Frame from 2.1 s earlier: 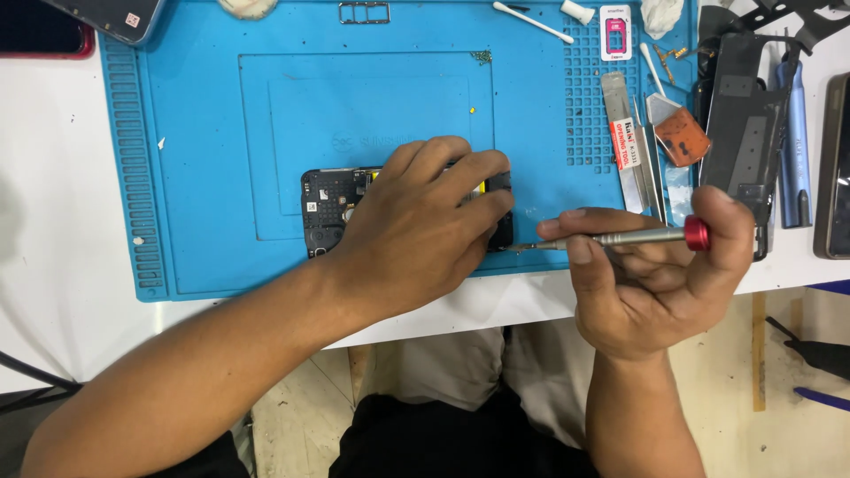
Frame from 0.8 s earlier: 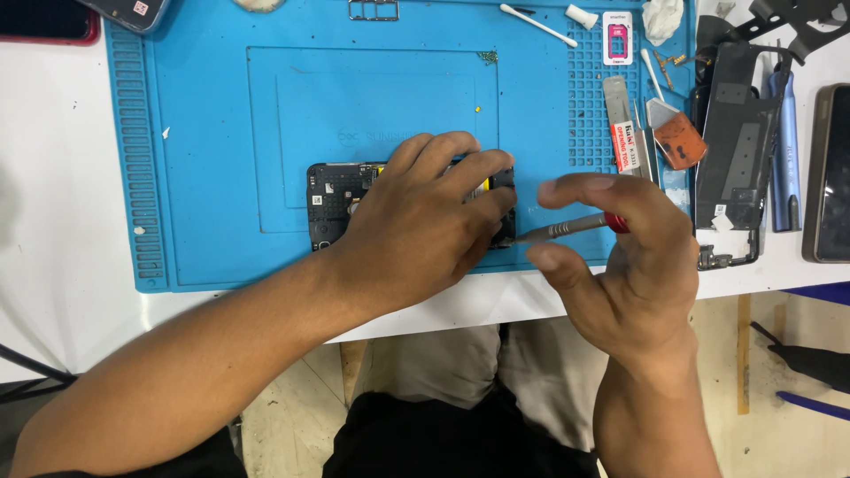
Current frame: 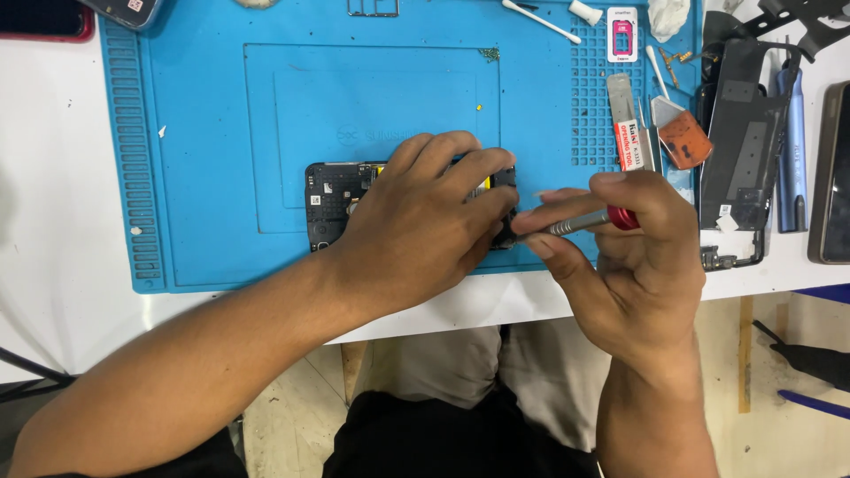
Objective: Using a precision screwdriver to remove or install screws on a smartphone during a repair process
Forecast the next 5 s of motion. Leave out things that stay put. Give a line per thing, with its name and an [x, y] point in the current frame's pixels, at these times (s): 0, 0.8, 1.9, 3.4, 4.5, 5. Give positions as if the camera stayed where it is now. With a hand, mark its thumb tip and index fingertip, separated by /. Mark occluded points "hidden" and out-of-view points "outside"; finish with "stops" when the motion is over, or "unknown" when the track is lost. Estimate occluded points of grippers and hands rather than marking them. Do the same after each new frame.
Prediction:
silver precision screwdriver with red cap: [575, 224] [570, 224] [576, 225] [620, 234] [619, 227] [614, 233]
left hand: [501, 213]/[502, 203] [493, 214]/[500, 200] [494, 212]/[505, 199] [494, 245]/[497, 245] [489, 229]/[498, 234] [487, 223]/[497, 229]
right hand: [539, 239]/[605, 187] [513, 264]/[605, 188] [544, 241]/[609, 188] [606, 242]/[699, 206] [617, 229]/[718, 197] [601, 236]/[699, 211]

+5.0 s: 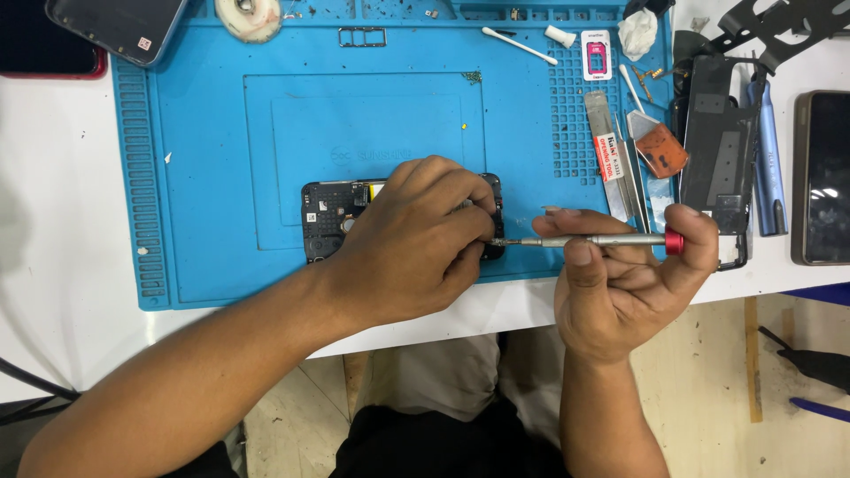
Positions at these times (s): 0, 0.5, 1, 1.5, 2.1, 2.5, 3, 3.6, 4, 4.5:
silver precision screwdriver with red cap: [591, 240] [601, 244] [592, 252] [571, 252] [564, 241] [561, 236] [570, 232] [564, 237] [557, 241] [585, 247]
left hand: [473, 235]/[482, 240] [466, 235]/[486, 233] [469, 243]/[492, 226] [469, 246]/[490, 225] [474, 248]/[500, 197] [495, 234]/[510, 169] [473, 230]/[503, 158] [472, 229]/[499, 156] [472, 228]/[497, 153] [468, 240]/[497, 192]
right hand: [580, 243]/[667, 217] [593, 244]/[685, 219] [581, 250]/[659, 215] [552, 270]/[617, 221] [545, 246]/[592, 208] [541, 252]/[589, 202] [545, 248]/[609, 198] [537, 243]/[598, 205] [534, 254]/[586, 209] [554, 252]/[638, 220]

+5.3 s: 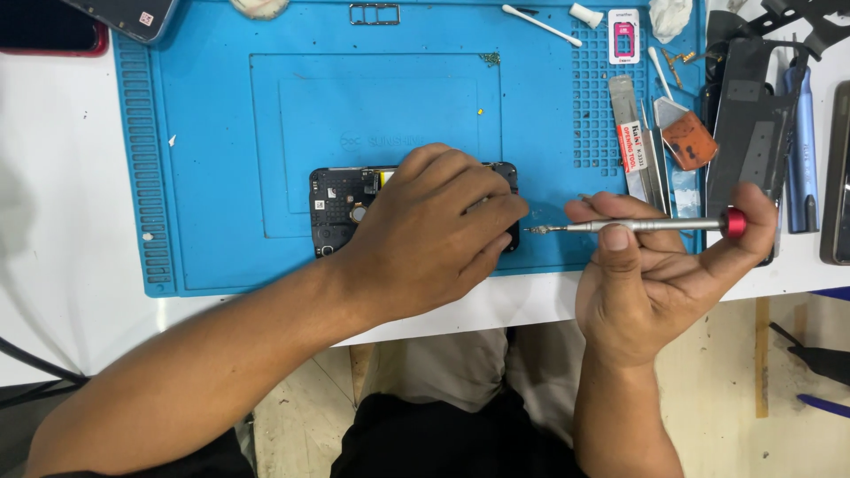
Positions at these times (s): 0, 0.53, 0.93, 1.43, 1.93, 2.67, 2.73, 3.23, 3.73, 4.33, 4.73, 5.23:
silver precision screwdriver with red cap: [635, 226] [640, 223] [635, 229] [626, 235] [622, 235] [623, 234] [626, 232] [625, 236] [630, 237] [621, 242] stops
opened smartphone with exposed battery: [414, 211] [415, 211] [416, 213] [418, 211] [417, 211] [417, 210] [415, 211] [419, 211] [422, 210] [444, 216] stops
left hand: [501, 234]/[516, 215] [500, 256]/[508, 181] [513, 256]/[520, 206] [524, 255]/[519, 244] [524, 255]/[518, 250] [505, 272]/[502, 216] [492, 275]/[491, 195] [492, 263]/[480, 174] [487, 260]/[479, 165] [498, 257]/[512, 168] [502, 261]/[512, 178] [502, 263]/[506, 185]
right hand: [618, 220]/[740, 195] [622, 221]/[740, 192] [618, 227]/[730, 196] [614, 232]/[708, 194] [616, 237]/[706, 192] [623, 231]/[710, 193] [624, 229]/[711, 192] [625, 232]/[709, 192] [628, 237]/[706, 196] [617, 241]/[699, 198] stops

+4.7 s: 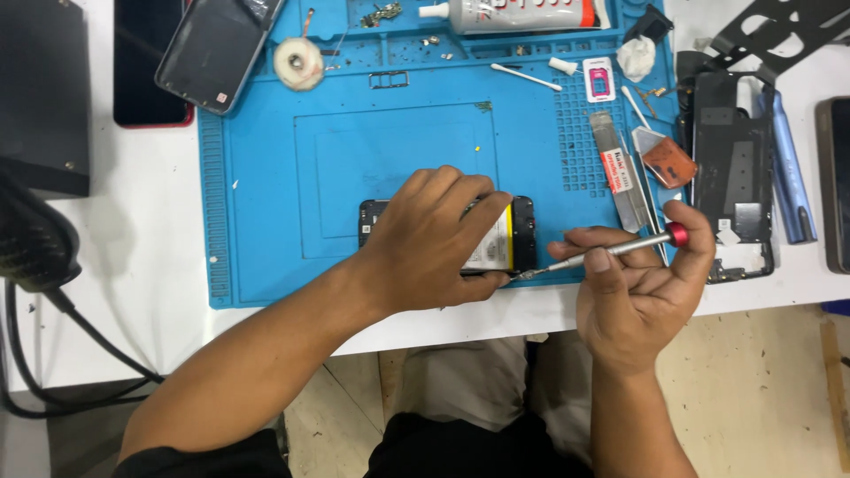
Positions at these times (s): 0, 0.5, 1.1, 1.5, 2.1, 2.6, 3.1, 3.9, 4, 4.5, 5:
silver precision screwdriver with red cap: [600, 254] [604, 253] [609, 254] [604, 252] [605, 248] [620, 249] [623, 253] [539, 224] [538, 224] [527, 228] [548, 232]
opened smartphone with exposed battery: [448, 236] [446, 236] [440, 237] [440, 237] [438, 236] [480, 222] [484, 221] [470, 219] stops
left hand: [501, 274]/[503, 202] [502, 276]/[498, 207] [363, 96]/[373, 56] [388, 108]/[400, 75] [366, 286]/[383, 203] [413, 272]/[413, 192] [416, 270]/[425, 192] [439, 249]/[442, 243] [440, 245]/[443, 248] [431, 242]/[438, 246] [416, 229]/[413, 248]
right hand: [601, 250]/[667, 211] [603, 249]/[669, 210] [611, 246]/[676, 211] [608, 246]/[672, 209] [605, 239]/[670, 206] [623, 239]/[689, 211] [628, 244]/[697, 214] [533, 222]/[605, 179] [530, 222]/[601, 179] [517, 224]/[586, 186] [547, 228]/[629, 193]

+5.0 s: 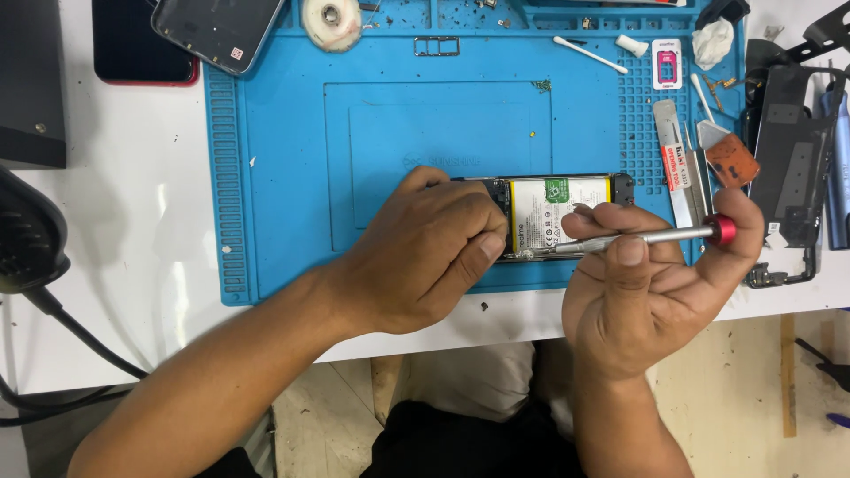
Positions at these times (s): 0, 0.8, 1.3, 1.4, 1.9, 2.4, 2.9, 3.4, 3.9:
silver precision screwdriver with red cap: [627, 239] [622, 246] [632, 213] [629, 193] [541, 136] [526, 143] [491, 144] [500, 130] [506, 130]
left hand: [497, 237]/[484, 255] [496, 231]/[484, 250] [475, 194]/[486, 196] [447, 175]/[454, 182] [460, 240]/[462, 195] [455, 239]/[467, 192] [463, 242]/[467, 191] [467, 253]/[465, 194] [471, 252]/[467, 194]
right hand: [636, 238]/[723, 201] [623, 239]/[729, 213] [623, 209]/[754, 181] [617, 186]/[744, 146] [522, 143]/[583, 66] [508, 154]/[556, 84] [451, 162]/[482, 99] [464, 152]/[502, 79] [460, 168]/[499, 88]

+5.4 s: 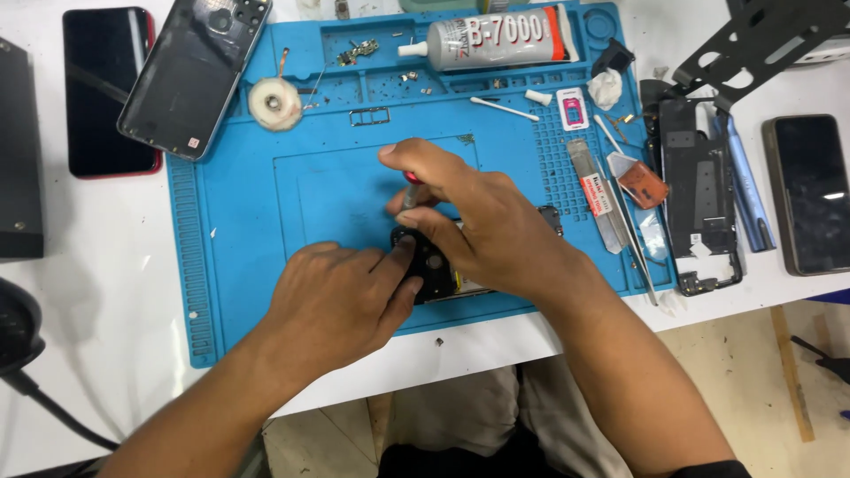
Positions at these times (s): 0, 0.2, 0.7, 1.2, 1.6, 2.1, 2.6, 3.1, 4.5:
silver precision screwdriver with red cap: [410, 198] [413, 196] [414, 198] [431, 179] [436, 175] [445, 173] [464, 162] [458, 169] [455, 270]
left hand: [412, 279]/[405, 252] [406, 273]/[394, 267] [384, 247]/[359, 268] [396, 239]/[389, 231] [390, 233]/[386, 230] [382, 234]/[387, 240] [374, 221]/[394, 223] [376, 221]/[394, 222] [395, 250]/[396, 226]
right hand: [411, 210]/[392, 162] [399, 221]/[398, 162] [404, 211]/[407, 159] [412, 198]/[438, 117] [413, 190]/[453, 108] [418, 188]/[464, 104] [443, 167]/[511, 85] [435, 180]/[496, 102] [442, 278]/[473, 219]

